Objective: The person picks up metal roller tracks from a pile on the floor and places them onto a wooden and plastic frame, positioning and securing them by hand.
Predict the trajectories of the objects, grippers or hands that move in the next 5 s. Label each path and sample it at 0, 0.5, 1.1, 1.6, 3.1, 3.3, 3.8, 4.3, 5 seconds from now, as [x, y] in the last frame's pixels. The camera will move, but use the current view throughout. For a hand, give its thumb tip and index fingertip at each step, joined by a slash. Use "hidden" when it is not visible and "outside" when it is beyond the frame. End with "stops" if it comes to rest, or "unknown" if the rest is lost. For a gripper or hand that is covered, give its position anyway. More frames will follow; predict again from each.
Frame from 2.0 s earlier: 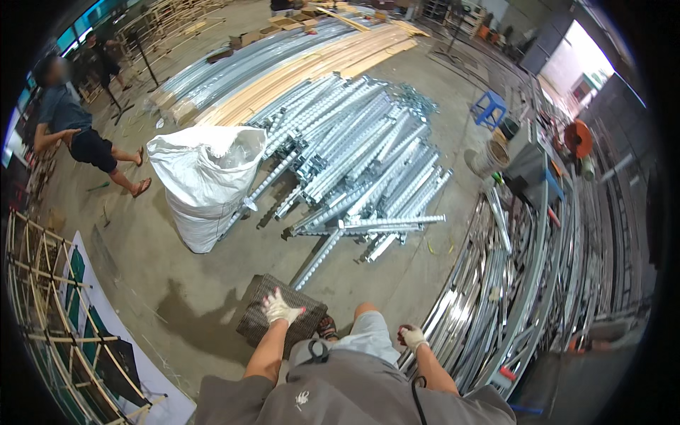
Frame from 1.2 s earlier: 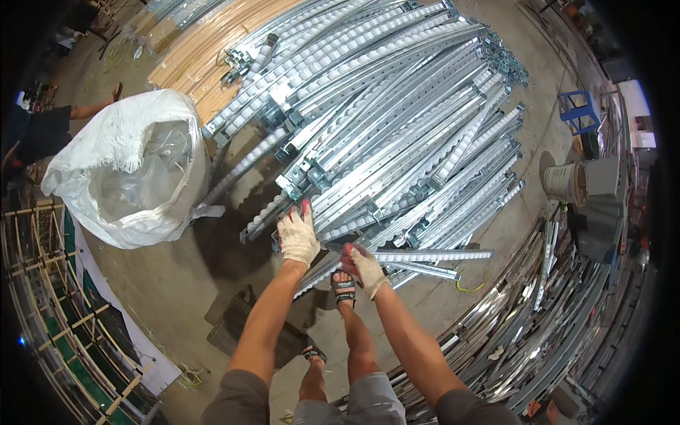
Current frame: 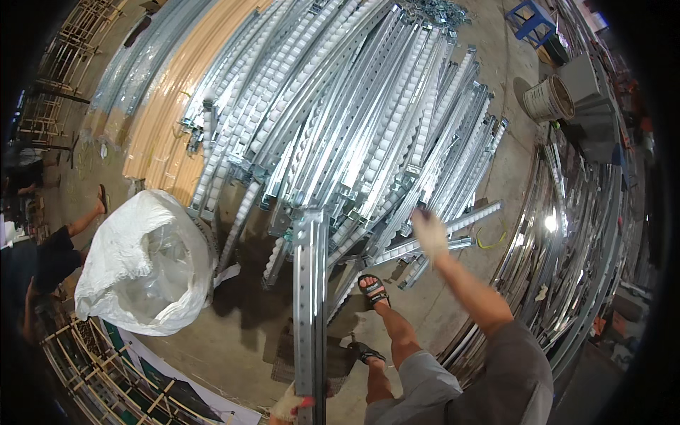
metal roller track: [427, 115] [431, 131] [408, 158] [412, 153] [399, 192] [399, 201] [380, 356] outside outside
metal roller track: [310, 319] [331, 326] [311, 297] [377, 179] [396, 197] [397, 200] [393, 317] outside outside
metal roller track: hidden hidden hidden hidden [396, 197] [397, 200] [387, 313] outside outside
metal roller track: [310, 319] [331, 326] [311, 297] [377, 179] [396, 197] [397, 200] [393, 317] outside outside
left hand: [312, 399]/[320, 376] [335, 403]/[336, 383] [325, 381]/[315, 352] [388, 196]/[348, 162] [374, 267]/[346, 237] [381, 291]/[350, 259] [363, 417]/[325, 392] outside outside
right hand: [412, 213]/[421, 214] [407, 185]/[423, 187] [399, 190]/[382, 191] [389, 197]/[392, 196] [400, 225]/[377, 216] [410, 249]/[383, 234] [400, 366]/[362, 338] outside outside

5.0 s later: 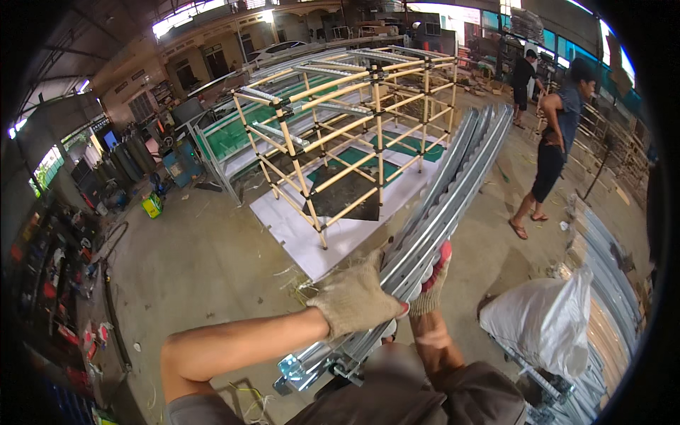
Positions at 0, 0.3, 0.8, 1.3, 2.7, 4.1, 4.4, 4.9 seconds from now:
metal roller track: [430, 239] [388, 132] [349, 87] [349, 74] [368, 78] [453, 126] [440, 117] [423, 112]
metal roller track: [425, 234] [383, 153] [343, 107] [337, 93] [334, 103] [335, 85] [333, 95] [387, 114]
metal roller track: [416, 232] [376, 144] [338, 99] [330, 85] [317, 86] [339, 75] stops
metal roller track: [425, 234] [383, 150] [343, 105] [335, 95] [319, 111] [333, 83] [330, 91] [388, 110]
left hand: [399, 305]/[376, 252] [374, 172]/[355, 155] [344, 100]/[333, 100] [342, 74]/[332, 81] [324, 85]/[305, 86] [399, 131]/[381, 123] [441, 178]/[433, 180] [477, 160]/[480, 155]
right hand: [452, 247]/[417, 228] [403, 136]/[375, 131] [356, 81]/[342, 82] [354, 70]/[339, 71] [360, 76]/[368, 79] [470, 145]/[470, 145] [457, 131]/[455, 131] [440, 122]/[439, 124]

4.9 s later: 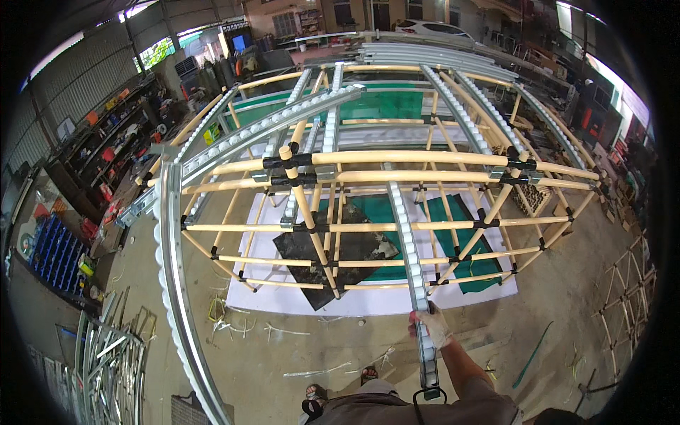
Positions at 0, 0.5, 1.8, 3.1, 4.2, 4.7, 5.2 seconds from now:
metal roller track: [412, 266] [411, 268] [427, 269] [366, 299] [338, 203] [339, 197] [339, 198]
metal roller track: [175, 287] [204, 254] [265, 152] [258, 153] stops
metal roller track: [170, 287] [200, 254] [239, 152] [247, 142] stops
left hand: outside [245, 376]/[226, 377] [203, 209]/[191, 179] [266, 362]/[259, 352] [342, 232]/[340, 237] [342, 232]/[333, 238] [339, 235]/[333, 240]
right hand: [414, 314]/[416, 310] [417, 314]/[418, 309] [431, 347]/[442, 337] [394, 268]/[390, 246] [330, 183]/[338, 184] [335, 175]/[338, 175] [332, 171]/[333, 175]

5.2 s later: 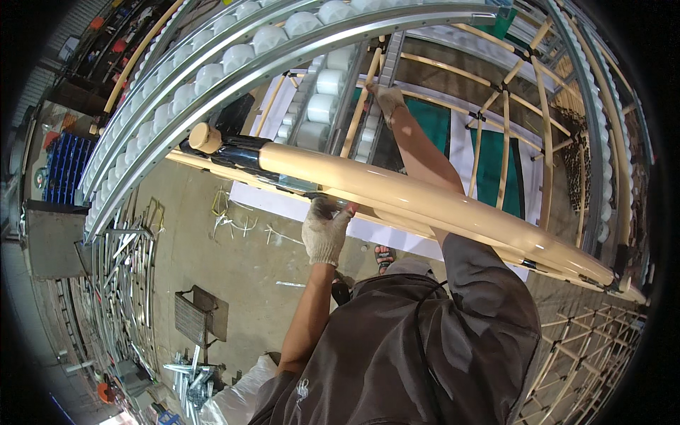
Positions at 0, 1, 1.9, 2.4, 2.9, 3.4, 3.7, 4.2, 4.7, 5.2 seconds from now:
metal roller track: [375, 112] [373, 98] [382, 89] stops
metal roller track: [228, 69] [266, 49] [387, 316] [412, 323] [476, 225] [508, 158] [517, 149] [515, 141] [513, 149] [510, 148]
left hand: [349, 204]/[339, 206] [131, 199]/[106, 174] [229, 283]/[204, 267] [437, 304]/[452, 291] [489, 288]/[486, 279] [538, 153]/[525, 144] [540, 138]/[526, 128] [534, 129]/[513, 118] [530, 133]/[524, 137] [529, 118]/[530, 137]
right hand: [368, 83]/[369, 88] [340, 206]/[356, 178] outside [375, 406]/[390, 401] [422, 366]/[455, 357] [492, 287]/[516, 276] [506, 242]/[527, 234] [507, 233]/[526, 226] [506, 233]/[525, 223] [523, 243]/[543, 233]

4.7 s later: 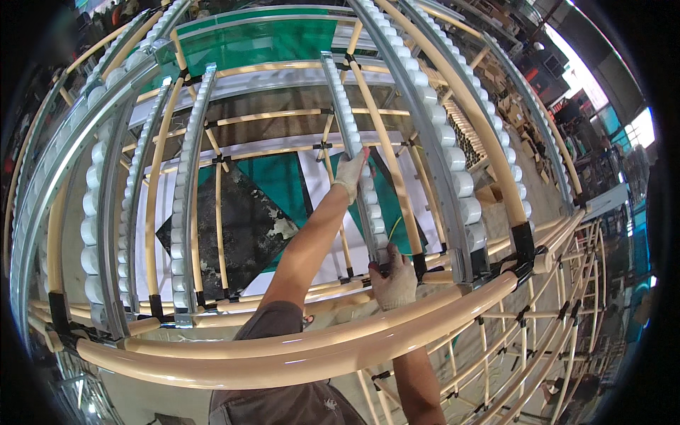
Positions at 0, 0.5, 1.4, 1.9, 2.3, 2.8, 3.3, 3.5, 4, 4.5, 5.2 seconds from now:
metal roller track: [358, 165] [358, 165] [291, 323] [241, 385] outside outside [317, 394] [311, 319] [349, 151] [355, 148] [358, 167]
left hand: [362, 145]/[360, 151] [354, 131]/[364, 149] [317, 306]/[312, 301] [216, 423]/[201, 408] outside/[205, 424] outside [299, 418]/[293, 410] [275, 348]/[266, 338] [275, 303]/[267, 297] [273, 307]/[268, 301] [273, 299]/[265, 286]
right hand: [373, 265]/[391, 244] [390, 274]/[414, 245] [376, 394]/[383, 370] [351, 405]/[373, 392] outside/[345, 420] outside outside [359, 398]/[370, 387] [370, 213]/[391, 201] [376, 210]/[394, 200] [384, 215]/[393, 203]

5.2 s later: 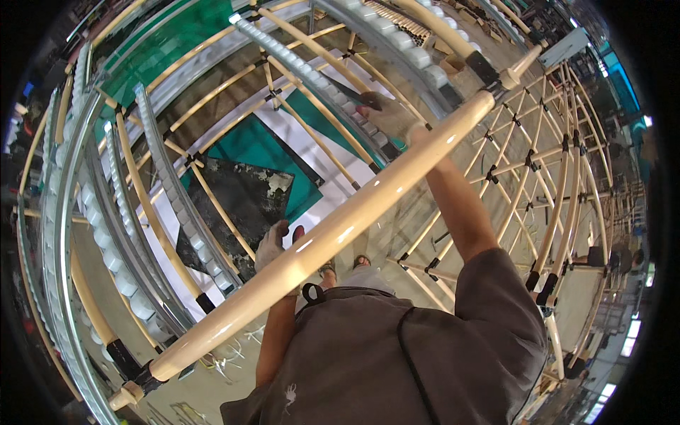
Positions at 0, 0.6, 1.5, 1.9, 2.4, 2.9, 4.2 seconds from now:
metal roller track: [317, 83] [348, 85] [299, 122] stops
metal roller track: [56, 302] [56, 302] [56, 302] [56, 302] [90, 310] [75, 294] [279, 393]
left hand: [302, 234]/[290, 227] [410, 155]/[397, 167] [394, 268]/[379, 249] unknown
right hand: [360, 112]/[364, 101] [435, 266]/[442, 264] [439, 261]/[440, 258] [352, 258]/[350, 257] [248, 358]/[244, 353] [224, 389]/[217, 378] [411, 401]/[414, 393]

